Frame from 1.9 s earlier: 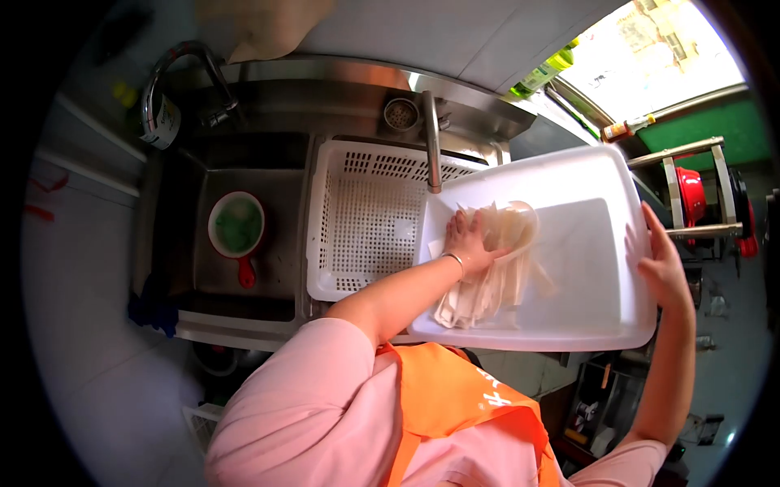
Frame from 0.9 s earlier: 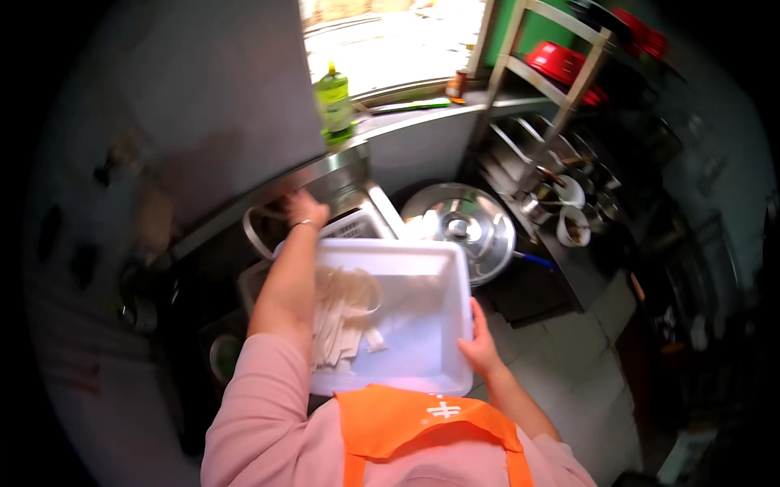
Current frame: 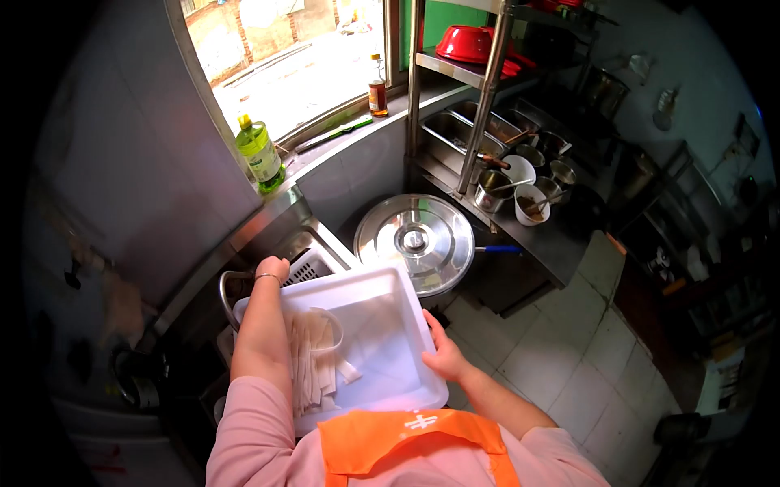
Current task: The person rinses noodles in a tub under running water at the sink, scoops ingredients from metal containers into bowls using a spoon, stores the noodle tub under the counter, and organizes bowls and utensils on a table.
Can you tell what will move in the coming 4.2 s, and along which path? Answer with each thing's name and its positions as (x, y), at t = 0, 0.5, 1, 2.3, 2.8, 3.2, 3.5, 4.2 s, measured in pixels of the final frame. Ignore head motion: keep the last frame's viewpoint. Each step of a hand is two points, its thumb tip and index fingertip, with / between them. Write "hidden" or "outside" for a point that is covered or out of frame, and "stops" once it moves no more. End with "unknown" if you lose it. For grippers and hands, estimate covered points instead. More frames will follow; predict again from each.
white plastic tub: (347, 343) (372, 341) (372, 367) (432, 290) (422, 291) (419, 287) (409, 295) (405, 294)
flat white noodles: (314, 359) (348, 356) (342, 383) (418, 277) (409, 281) (406, 278) (399, 288) (396, 288)
metal ladle with wooden handle: (475, 152) (475, 152) (475, 152) (475, 152) (475, 152) (480, 156) (476, 155) (490, 145)
left hand: (285, 259)/(276, 266) (356, 257)/(346, 234) (456, 352)/(437, 328) (485, 330)/(463, 309) (480, 333)/(461, 313) (479, 330)/(458, 311) (469, 339)/(448, 320) (472, 343)/(452, 324)
right hand: (421, 352)/(423, 310) (440, 346)/(438, 303) (442, 352)/(439, 321) (540, 239)/(534, 239) (543, 156)/(541, 151) (527, 144)/(524, 138) (523, 143)/(520, 138) (537, 130)/(530, 128)

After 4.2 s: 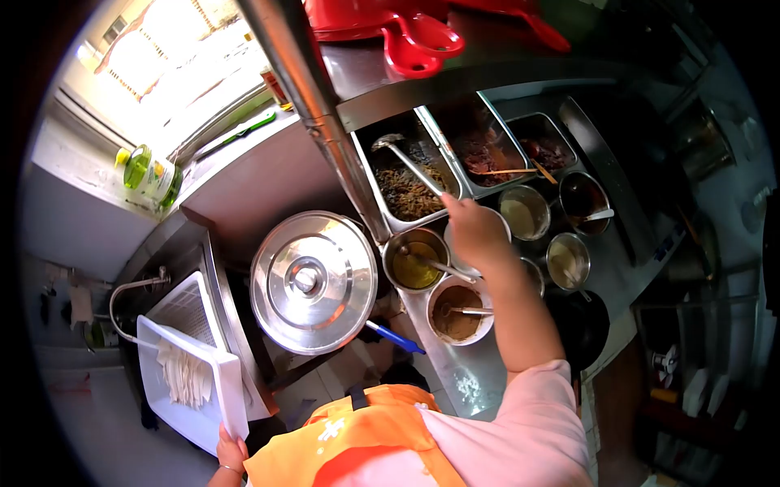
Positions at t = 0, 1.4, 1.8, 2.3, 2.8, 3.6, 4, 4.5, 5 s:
metal ladle with wooden handle: (424, 178) (422, 212) (418, 221) stops
wooden spoon with long pale handle: (506, 172) (506, 172) (506, 172) (506, 172) (499, 153) (492, 161) (483, 145) (489, 110) (494, 147)
wooden spoon with dark red bowl: (544, 170) (544, 170) (545, 161) (549, 140) stops
right hand: (458, 212)/(451, 198) (436, 246)/(435, 225) (556, 163)/(563, 163) (534, 152)/(546, 152) (533, 151)/(531, 148) (520, 157)/(519, 155) (506, 142)/(506, 145) (506, 113)/(507, 113) (520, 141)/(518, 144)

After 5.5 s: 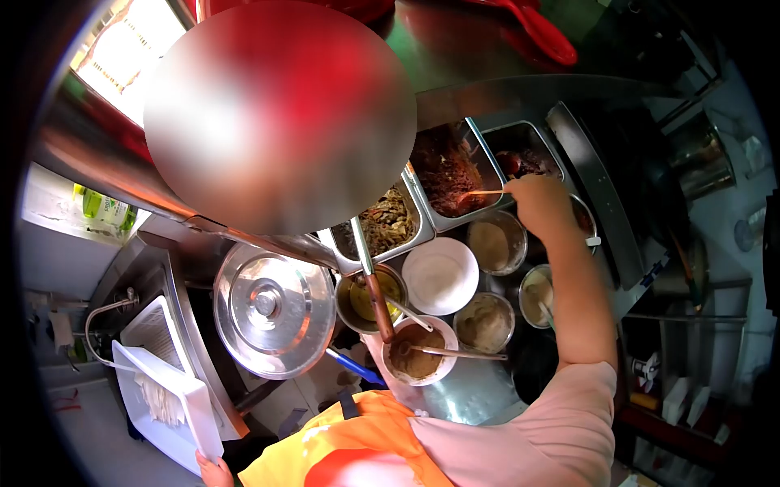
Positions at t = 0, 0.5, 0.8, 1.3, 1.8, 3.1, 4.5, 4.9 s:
wooden spoon with long pale handle: (481, 192) (465, 155) (460, 128) (438, 146) (477, 174) (463, 195) stops
right hand: (519, 189)/(510, 186) (496, 168)/(497, 169) (468, 136)/(470, 139) (449, 153)/(442, 148) (517, 189)/(505, 179) (533, 199)/(549, 209) (476, 292)/(479, 284) (344, 423)/(346, 416)

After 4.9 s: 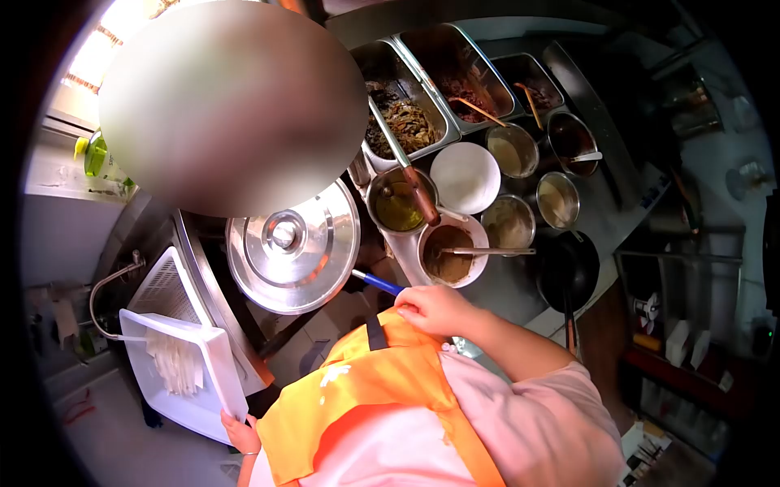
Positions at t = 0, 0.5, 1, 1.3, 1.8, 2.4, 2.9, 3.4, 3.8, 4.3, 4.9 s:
white plastic tub: (183, 371) (180, 385) (169, 419) (174, 429) (186, 425) (182, 439) (181, 438) (171, 432) (164, 417) (156, 413) (160, 402)
flat white noodles: (175, 360) (170, 373) (159, 414) (163, 427) (175, 425) (173, 437) (172, 436) (163, 430) (157, 414) (151, 411) (159, 392)
left hand: (244, 414)/(221, 406) (241, 418)/(220, 410) (221, 444)/(214, 426) (220, 461)/(217, 442) (215, 477)/(205, 470) (191, 460)/(187, 455) (192, 458)/(190, 453) (185, 454)/(184, 450) (190, 462)/(182, 449) (183, 457)/(176, 445) (165, 407)/(153, 383)
right hand: (403, 309)/(403, 302) (324, 355)/(325, 343) (192, 391)/(178, 371) (179, 393)/(177, 381) (187, 407)/(185, 398) (191, 410)/(189, 403) (189, 409)/(189, 403) (181, 404)/(177, 393) (200, 417)/(205, 406) (199, 444)/(197, 428) (199, 440)/(195, 426)

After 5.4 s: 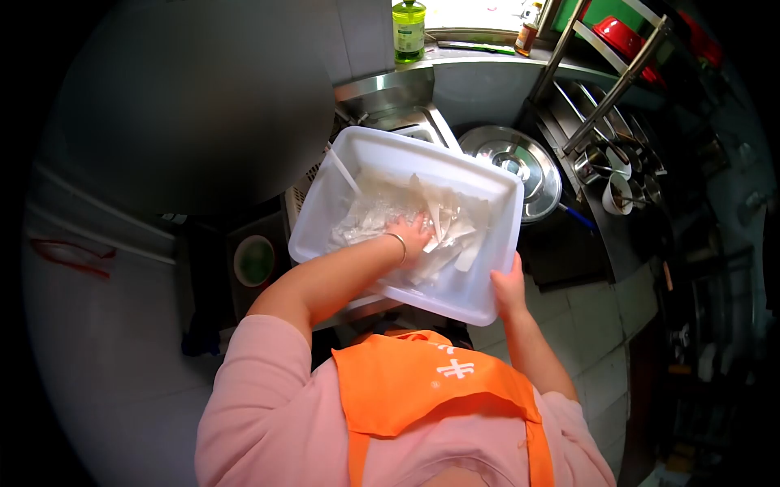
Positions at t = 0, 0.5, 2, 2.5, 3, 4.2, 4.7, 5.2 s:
white plastic tub: (411, 224) (417, 221) (421, 219) (419, 222) (423, 220) (423, 222) (416, 225) (392, 239)
flat white noodles: (408, 229) (411, 225) (427, 226) (421, 230) (422, 224) (423, 226) (422, 243) (392, 250)
left hand: (412, 254)/(430, 226) (430, 227)/(430, 219) (472, 223)/(481, 228) (457, 244)/(461, 238) (466, 253)/(468, 253) (475, 252)/(478, 251) (429, 226)/(426, 220) (229, 260)/(228, 255)
right hand: (494, 270)/(500, 244) (499, 265)/(506, 240) (501, 261)/(508, 238) (499, 264)/(508, 241) (502, 260)/(508, 240) (502, 263)/(509, 241) (497, 266)/(504, 245) (479, 286)/(490, 263)

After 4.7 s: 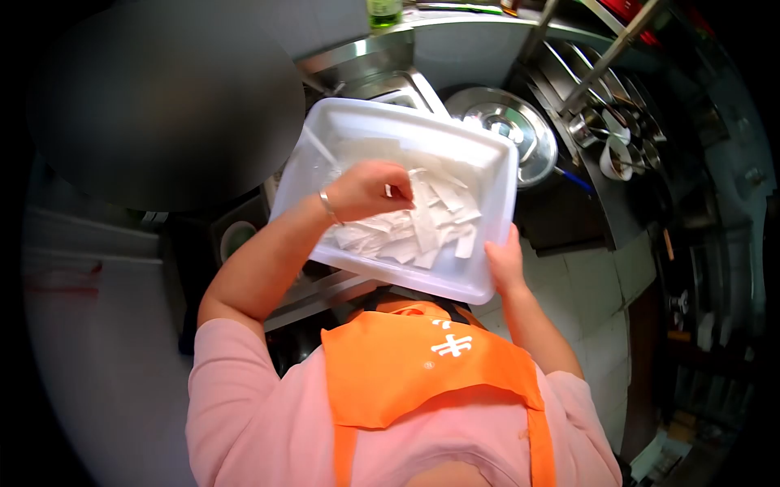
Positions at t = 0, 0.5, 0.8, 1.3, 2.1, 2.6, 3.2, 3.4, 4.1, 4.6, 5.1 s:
white plastic tub: (397, 200) (373, 216) (375, 219) (371, 218) (372, 212) (374, 210) (428, 201) (402, 199) (390, 187) (413, 166) (412, 166)
flat white noodles: (405, 219) (374, 229) (375, 228) (371, 227) (376, 223) (373, 224) (427, 208) (409, 208) (394, 192) (420, 169) (414, 169)
metal faucet handle: hidden (339, 94) (339, 94) (339, 94) (339, 94) (339, 94) (339, 94) (339, 94) (335, 84) (333, 77) (334, 74)
left hand: (406, 203)/(402, 197) (209, 257)/(208, 251) (164, 252)/(181, 237) (167, 253)/(196, 236) (232, 233)/(233, 231) (268, 226)/(265, 213) (341, 214)/(331, 187) (362, 230)/(360, 196) (366, 76)/(360, 72) (365, 75)/(350, 70) (345, 68)/(340, 72)
right hand: (488, 240)/(495, 217) (470, 263)/(480, 237) (469, 264)/(481, 238) (464, 265)/(474, 239) (468, 258)/(476, 233) (475, 253)/(482, 230) (509, 243)/(517, 222) (495, 237)/(502, 216) (482, 227)/(489, 211) (494, 203)/(501, 189) (493, 205)/(501, 191)

